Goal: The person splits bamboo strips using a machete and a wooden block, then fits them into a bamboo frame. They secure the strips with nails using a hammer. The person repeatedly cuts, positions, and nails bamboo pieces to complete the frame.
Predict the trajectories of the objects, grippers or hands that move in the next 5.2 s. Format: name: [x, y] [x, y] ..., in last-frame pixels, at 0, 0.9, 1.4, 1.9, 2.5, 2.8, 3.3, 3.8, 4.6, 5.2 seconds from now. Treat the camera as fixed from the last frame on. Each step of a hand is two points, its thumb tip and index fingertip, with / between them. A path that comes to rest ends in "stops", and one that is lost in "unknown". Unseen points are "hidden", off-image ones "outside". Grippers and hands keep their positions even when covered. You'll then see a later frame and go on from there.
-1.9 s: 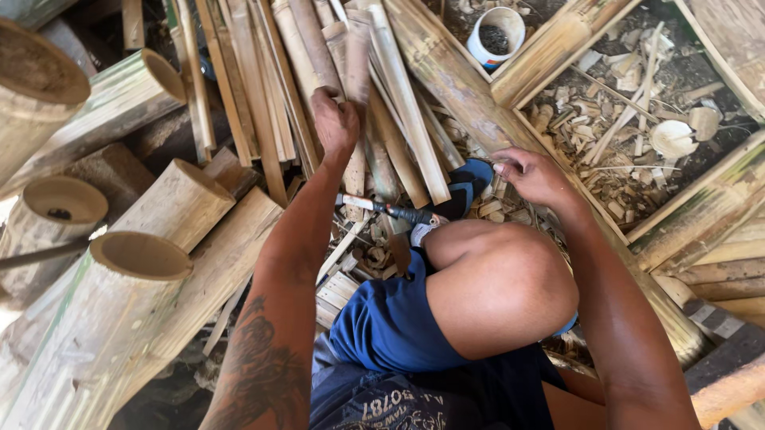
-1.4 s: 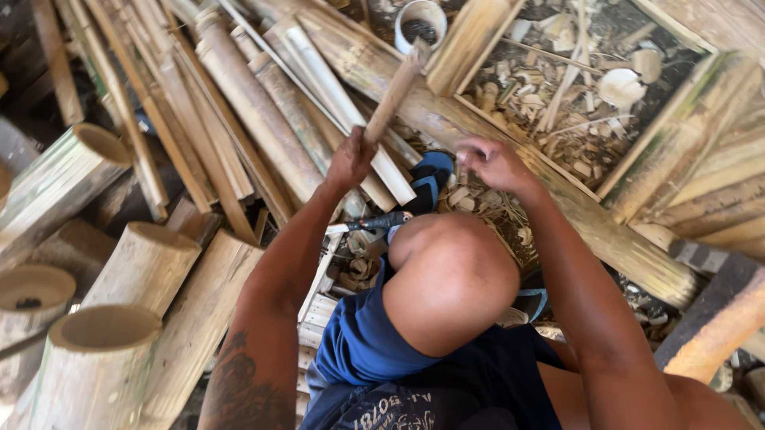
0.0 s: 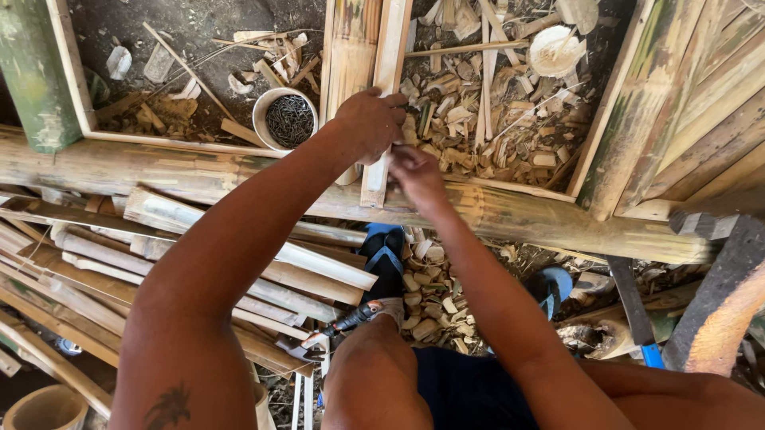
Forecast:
pale flat bamboo strip: [387, 81] [391, 81] [416, 57] [586, 165] [678, 209] [654, 214] [644, 213] [692, 275] [682, 271] [706, 275]
machete with blue handle: [636, 311] [636, 311] [636, 311] [626, 306] outside [760, 262] [739, 238] outside outside outside
left hand: [373, 170]/[395, 152] [375, 179]/[391, 151] [393, 183]/[412, 160] [641, 226]/[626, 202] [738, 260]/[715, 238] [719, 255]/[698, 229] [699, 253]/[682, 225] [643, 291]/[640, 269] [627, 285]/[641, 269] [630, 276]/[628, 253]
right hand: [393, 154]/[392, 154] [416, 143]/[411, 141] [666, 195]/[666, 187] [632, 349]/[648, 331] [718, 328]/[732, 326] [697, 304]/[719, 300] [676, 288]/[685, 286] [708, 295]/[720, 296] [713, 291]/[726, 295] [697, 297]/[706, 300]

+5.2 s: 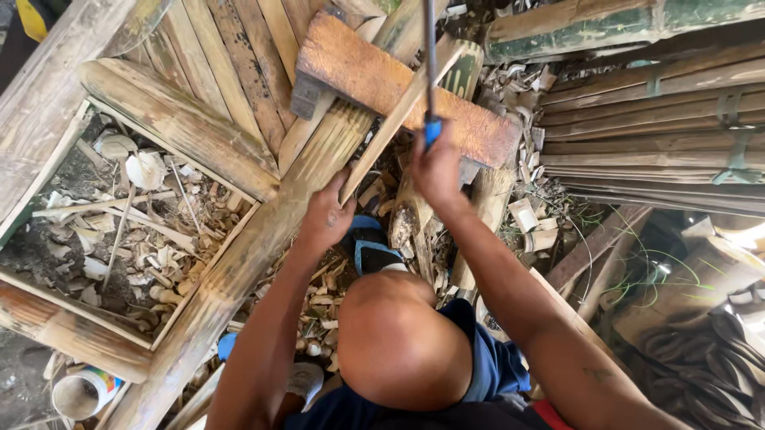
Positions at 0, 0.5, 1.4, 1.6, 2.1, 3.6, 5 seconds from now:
pale flat bamboo strip: [396, 121] [374, 135] [332, 148] [328, 157] [287, 171] [84, 302] [77, 307]
machete with blue handle: [430, 66] [387, 70] [385, 75] [419, 78] [408, 103] [446, 106] [446, 106]
left hand: [355, 196]/[343, 179] [349, 195]/[341, 181] [316, 185]/[304, 180] [311, 186]/[297, 180] [284, 199]/[270, 164] [97, 385]/[81, 380] outside
right hand: [413, 138]/[426, 127] [401, 134]/[416, 113] [409, 140]/[416, 130] [419, 139]/[427, 131] [413, 166]/[424, 153] [112, 330]/[113, 321] outside

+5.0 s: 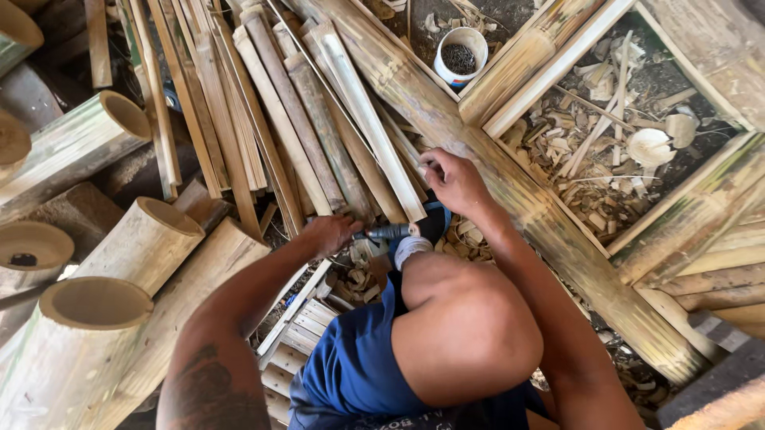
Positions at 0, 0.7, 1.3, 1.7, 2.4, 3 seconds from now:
pale flat bamboo strip: [559, 66] [559, 66] [559, 66] [559, 66] [562, 91] [587, 71]
claw hammer with orange and black handle: [371, 234] [569, 145] [581, 139] [673, 70] [689, 31] [683, 43]
left hand: [353, 236]/[358, 226] [495, 58]/[493, 57] [482, 45]/[477, 43] outside outside [607, 63]/[630, 22]
right hand: [424, 172]/[422, 159] [541, 163]/[546, 165] [559, 148]/[557, 155] [645, 96]/[640, 95] [668, 54]/[661, 57] [662, 70]/[638, 66]

